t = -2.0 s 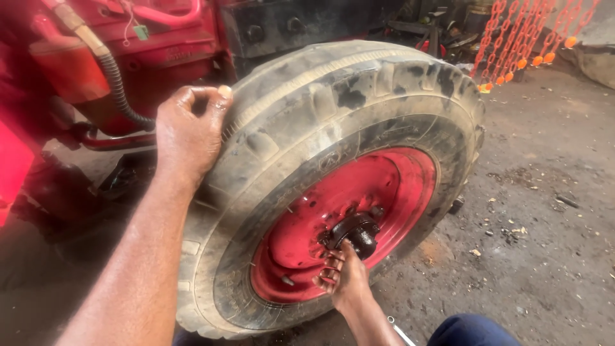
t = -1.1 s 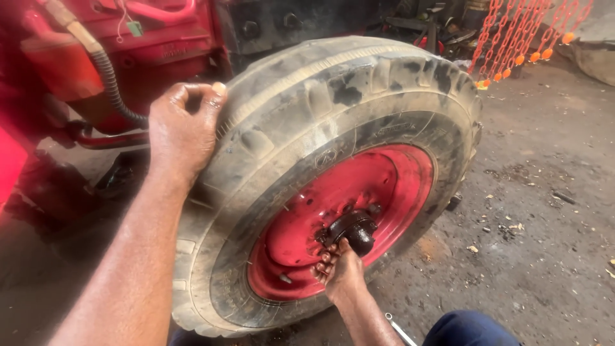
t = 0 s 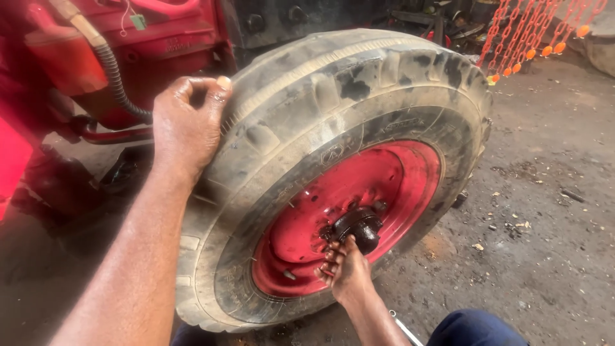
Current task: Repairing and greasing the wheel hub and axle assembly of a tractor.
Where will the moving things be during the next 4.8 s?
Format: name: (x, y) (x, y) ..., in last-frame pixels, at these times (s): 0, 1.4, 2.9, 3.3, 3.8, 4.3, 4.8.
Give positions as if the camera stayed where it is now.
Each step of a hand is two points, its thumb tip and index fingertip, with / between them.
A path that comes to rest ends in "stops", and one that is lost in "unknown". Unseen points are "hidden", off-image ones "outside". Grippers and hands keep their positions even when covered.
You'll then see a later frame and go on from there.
left hand: (227, 84)/(220, 93) (224, 86)/(219, 96) (217, 95)/(213, 96) (214, 96)/(209, 100) (216, 96)/(211, 98) (217, 95)/(210, 98) (213, 94)/(206, 98)
right hand: (351, 240)/(332, 248) (349, 241)/(336, 249) (339, 257)/(333, 260) stops

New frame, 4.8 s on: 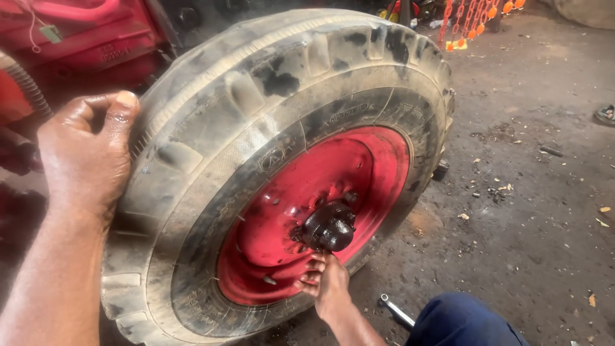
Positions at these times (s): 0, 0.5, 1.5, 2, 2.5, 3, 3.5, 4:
dark wheel lug bolt: (324, 253) (324, 254) hidden hidden hidden (349, 246) (341, 248) (343, 244)

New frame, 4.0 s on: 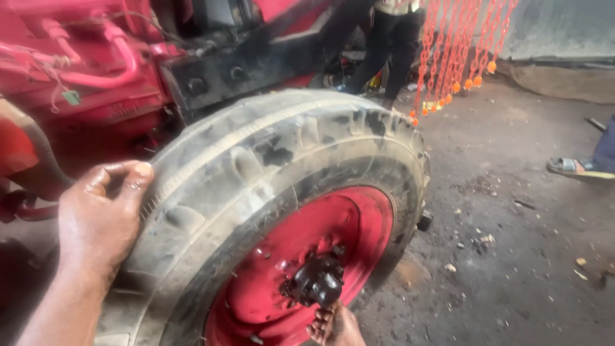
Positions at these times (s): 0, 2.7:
left hand: (148, 169)/(142, 169) (155, 187)/(140, 183)

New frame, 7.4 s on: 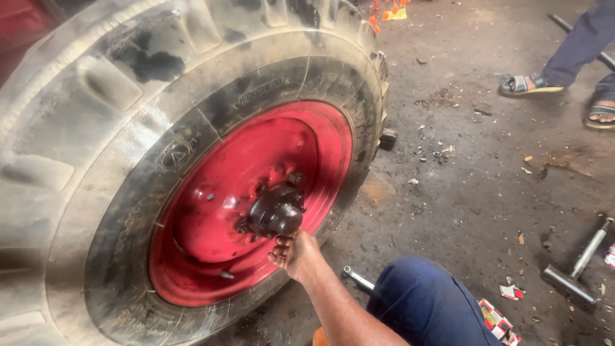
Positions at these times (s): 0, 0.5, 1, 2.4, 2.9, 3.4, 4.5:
right hand: (291, 228)/(280, 234) (289, 227)/(281, 233) (293, 221)/(284, 230) (287, 226)/(281, 231) (311, 206)/(298, 215) (305, 201)/(305, 207) (306, 201)/(301, 207)

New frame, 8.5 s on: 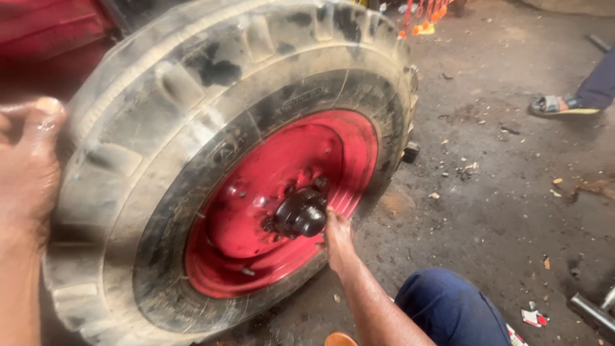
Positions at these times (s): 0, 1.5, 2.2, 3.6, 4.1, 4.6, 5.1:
left hand: (53, 105)/(47, 110) (53, 100)/(51, 104) (58, 104)/(72, 109) (54, 98)/(50, 101) unknown
right hand: (328, 208)/(325, 211) (323, 198)/(331, 199) (324, 196)/(330, 204) (323, 193)/(329, 198) stops

